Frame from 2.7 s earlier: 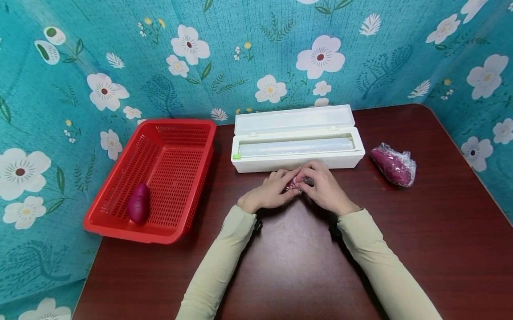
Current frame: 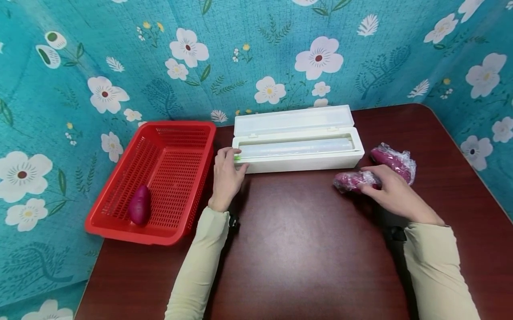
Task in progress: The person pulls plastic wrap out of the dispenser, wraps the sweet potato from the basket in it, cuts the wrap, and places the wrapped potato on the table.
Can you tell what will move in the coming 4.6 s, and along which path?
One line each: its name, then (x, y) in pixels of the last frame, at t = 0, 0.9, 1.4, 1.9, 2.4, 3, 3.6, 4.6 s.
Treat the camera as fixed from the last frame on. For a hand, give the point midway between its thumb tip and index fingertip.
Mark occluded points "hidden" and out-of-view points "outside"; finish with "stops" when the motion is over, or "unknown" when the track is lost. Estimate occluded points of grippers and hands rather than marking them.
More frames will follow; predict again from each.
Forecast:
plastic-wrapped purple sweet potato: (356, 181) (376, 184) (367, 178) stops
sheet of clear plastic wrap: hidden hidden hidden hidden hidden (292, 152) (294, 150) (298, 143)
left hand: (249, 158) (251, 157) (252, 157) (251, 158) (251, 155) (251, 155) (260, 155) (267, 145)
right hand: (366, 177) (379, 179) (363, 158) (341, 151) (339, 150) (339, 149) (340, 144) (341, 136)

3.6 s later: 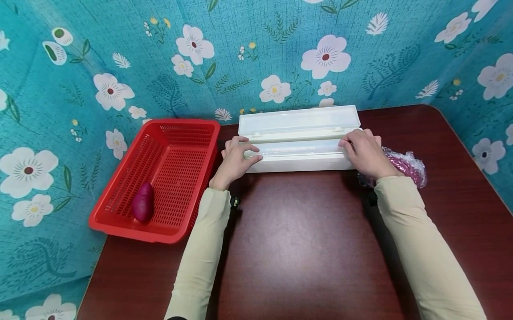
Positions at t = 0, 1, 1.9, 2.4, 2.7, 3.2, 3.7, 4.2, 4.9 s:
sheet of clear plastic wrap: (299, 150) (304, 143) (301, 141) (302, 137) (304, 133) (307, 126) (312, 122) (318, 134) (315, 191)
left hand: (265, 154) (271, 145) (260, 139) (258, 132) (257, 125) (256, 112) (253, 101) (249, 121) (259, 224)
right hand: (346, 145) (348, 136) (352, 131) (359, 120) (365, 112) (377, 96) (397, 78) (409, 98) (391, 200)

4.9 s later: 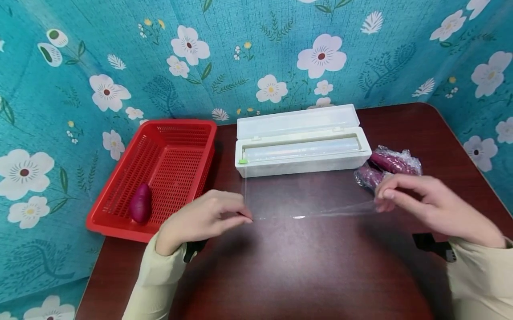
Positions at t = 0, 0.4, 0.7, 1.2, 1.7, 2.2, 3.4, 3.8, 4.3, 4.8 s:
purple sweet potato: (141, 204) (141, 204) (141, 204) (141, 204) (141, 204) (141, 204) (141, 204) (141, 204) (140, 206) (159, 213)
sheet of clear plastic wrap: (309, 191) (305, 200) (303, 204) (305, 208) (305, 210) (299, 207) stops
left hand: (254, 224) (264, 240) (265, 241) (265, 251) (262, 281) (241, 170) (196, 169) (153, 173) (151, 192) (166, 207)
right hand: (386, 199) (362, 225) (356, 228) (363, 239) (367, 227) (374, 154) (360, 167) (351, 204) (354, 222) (355, 223)

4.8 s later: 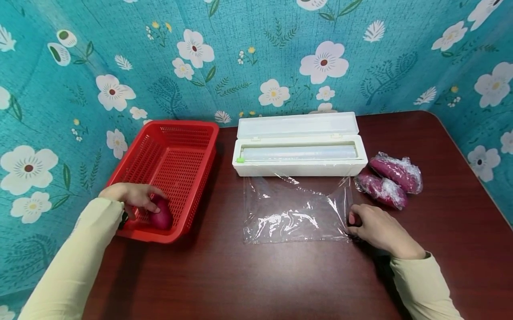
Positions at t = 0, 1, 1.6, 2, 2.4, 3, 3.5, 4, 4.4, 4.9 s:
purple sweet potato: (159, 212) (169, 213) (161, 191) (164, 180) (184, 172) (241, 191) (291, 197) (302, 198) (301, 197) (299, 196)
left hand: (166, 207) (186, 210) (175, 186) (176, 179) (196, 173) (250, 193) (299, 198) (310, 200) (307, 197) (298, 200)

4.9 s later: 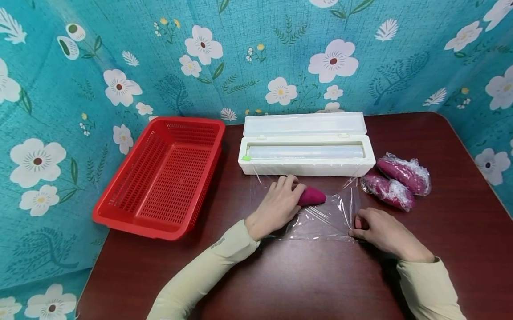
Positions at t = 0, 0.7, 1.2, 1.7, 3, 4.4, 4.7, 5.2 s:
purple sweet potato: (305, 196) (302, 195) (302, 195) (302, 195) (301, 188) (302, 188) (303, 187) (301, 183)
sheet of clear plastic wrap: (306, 211) (305, 210) (305, 208) (305, 202) (304, 185) (301, 187) (303, 185) (304, 182)
left hand: (305, 200) (266, 238) (264, 233) (261, 221) (263, 189) (289, 194) (296, 192) (300, 184)
right hand: (359, 231) (362, 238) (362, 234) (365, 224) (358, 186) (341, 182) (317, 191) (311, 183)

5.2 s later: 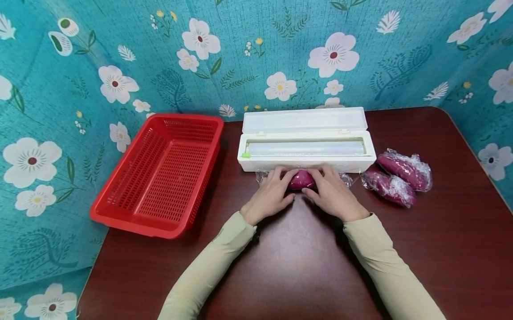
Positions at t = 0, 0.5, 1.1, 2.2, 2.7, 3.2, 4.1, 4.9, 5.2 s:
purple sweet potato: (301, 180) (301, 179) (298, 180) (290, 180) (280, 184) (280, 184) (280, 184) (280, 184) hidden
sheet of clear plastic wrap: (304, 180) (303, 179) (301, 180) (299, 180) (326, 184) stops
green slide cutter: (245, 155) (245, 155) (245, 155) (245, 155) (245, 155) (245, 155) (244, 156) (248, 155) (262, 155)
left hand: (300, 181) (300, 180) (254, 157) (251, 150) (249, 153) (248, 155) (253, 155) stops
right hand: (311, 180) (310, 180) (313, 181) (307, 178) (283, 166) (249, 153) (251, 155) (258, 156) (268, 155)

